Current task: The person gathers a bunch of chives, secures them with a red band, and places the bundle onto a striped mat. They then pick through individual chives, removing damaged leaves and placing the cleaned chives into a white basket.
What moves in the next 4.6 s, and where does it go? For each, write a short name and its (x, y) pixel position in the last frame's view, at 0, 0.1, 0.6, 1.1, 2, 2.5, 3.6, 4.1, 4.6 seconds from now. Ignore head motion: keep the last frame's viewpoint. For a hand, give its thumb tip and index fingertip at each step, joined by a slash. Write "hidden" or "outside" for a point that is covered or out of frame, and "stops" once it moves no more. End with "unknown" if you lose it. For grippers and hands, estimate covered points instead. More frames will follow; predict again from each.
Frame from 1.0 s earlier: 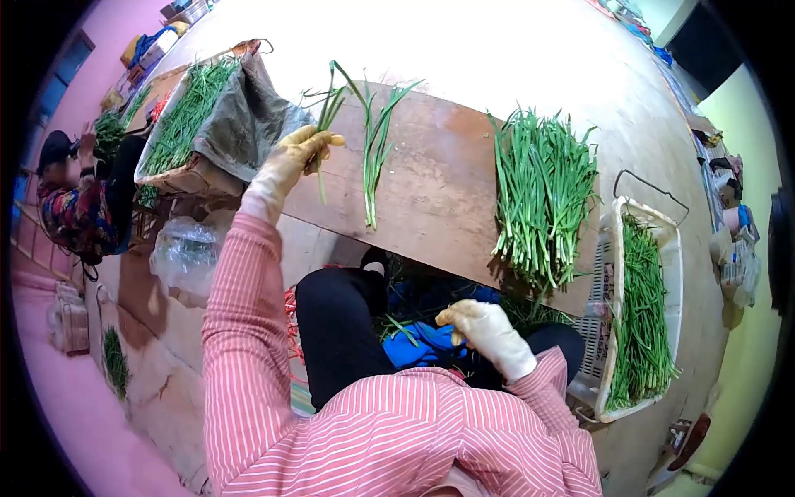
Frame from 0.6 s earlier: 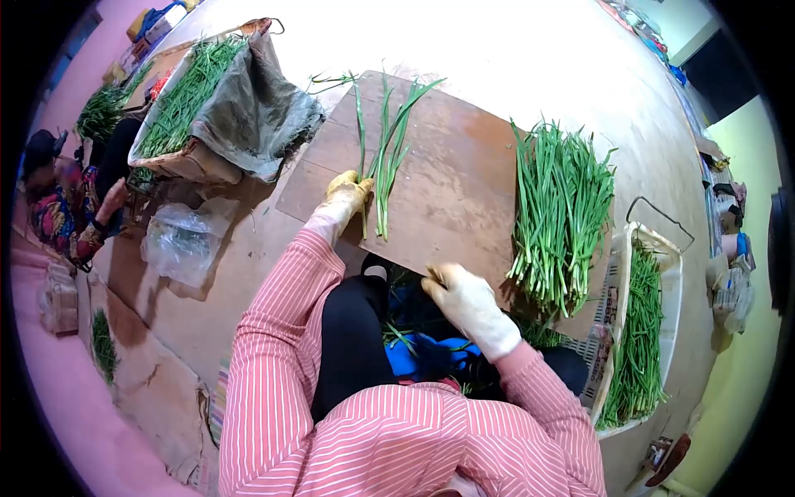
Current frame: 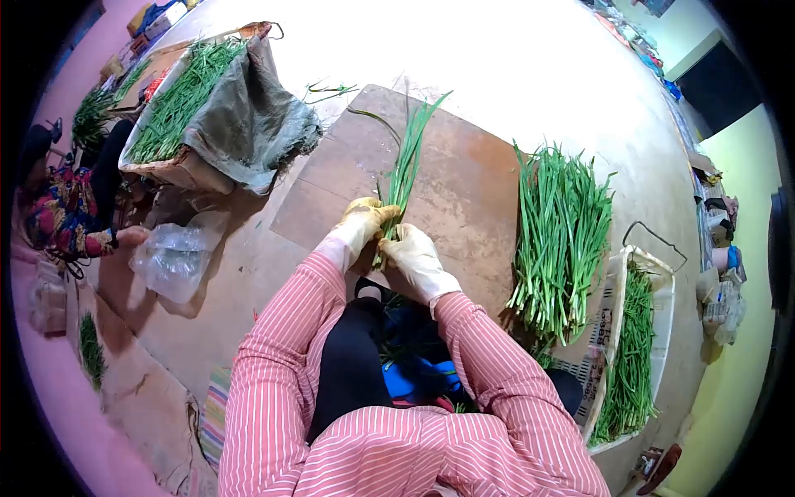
small bunch of chives: (401, 184) (404, 185) (414, 191) (415, 193) (433, 200) (443, 204) (461, 88) (426, 168) (431, 176)
thin green chive stem: hidden hidden hidden hidden hidden hidden (594, 344) (590, 408) hidden
left hand: (397, 212)/(390, 218) (399, 212)/(396, 218) (403, 217)/(409, 219) (397, 217)/(403, 224) (410, 231)/(417, 229) (416, 232)/(418, 229) (441, 120)/(443, 123) (402, 193)/(400, 193) (418, 191)/(408, 192)
right hand: (384, 244)/(389, 240) (383, 248)/(383, 245) (384, 256)/(385, 257) (452, 208)/(450, 197) (457, 197)/(456, 194) (468, 222)/(468, 217) (607, 357)/(610, 349) (585, 428)/(578, 424) outside

